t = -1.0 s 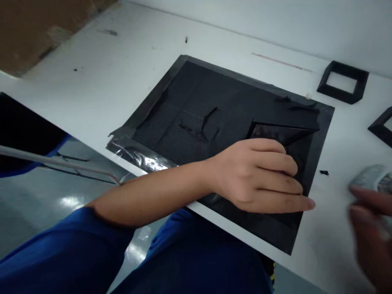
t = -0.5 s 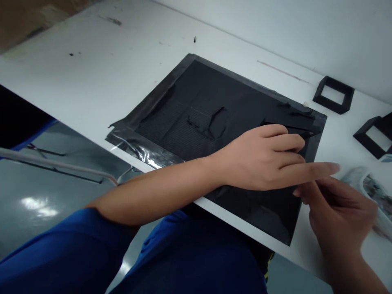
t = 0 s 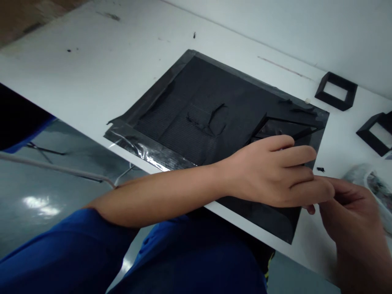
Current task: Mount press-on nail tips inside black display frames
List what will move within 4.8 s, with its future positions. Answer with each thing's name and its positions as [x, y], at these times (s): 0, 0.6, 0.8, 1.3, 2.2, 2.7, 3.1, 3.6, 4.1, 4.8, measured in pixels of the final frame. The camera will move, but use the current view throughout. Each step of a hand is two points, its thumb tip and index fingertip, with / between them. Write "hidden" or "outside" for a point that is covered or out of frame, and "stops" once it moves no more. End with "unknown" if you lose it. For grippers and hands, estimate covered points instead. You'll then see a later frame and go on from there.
strip of pink press-on nail tips: [310, 208] [316, 167] hidden hidden hidden hidden hidden [276, 167] [266, 163] [267, 163]
left hand: [321, 194]/[315, 181] [296, 155]/[297, 154] [291, 155]/[294, 160] [288, 155]/[294, 158] [292, 159]/[305, 155] [299, 160]/[304, 152] [304, 158]/[303, 153] [301, 165]/[296, 164] [295, 100]/[274, 111] [283, 113]/[283, 98]
right hand: [301, 187]/[295, 183] [306, 177]/[311, 161] [290, 176]/[288, 163] [288, 177]/[286, 170] [283, 171]/[282, 174] [291, 171]/[288, 172] [287, 176]/[288, 178] [287, 171]/[283, 167] [278, 177]/[274, 172] [282, 168]/[287, 153]

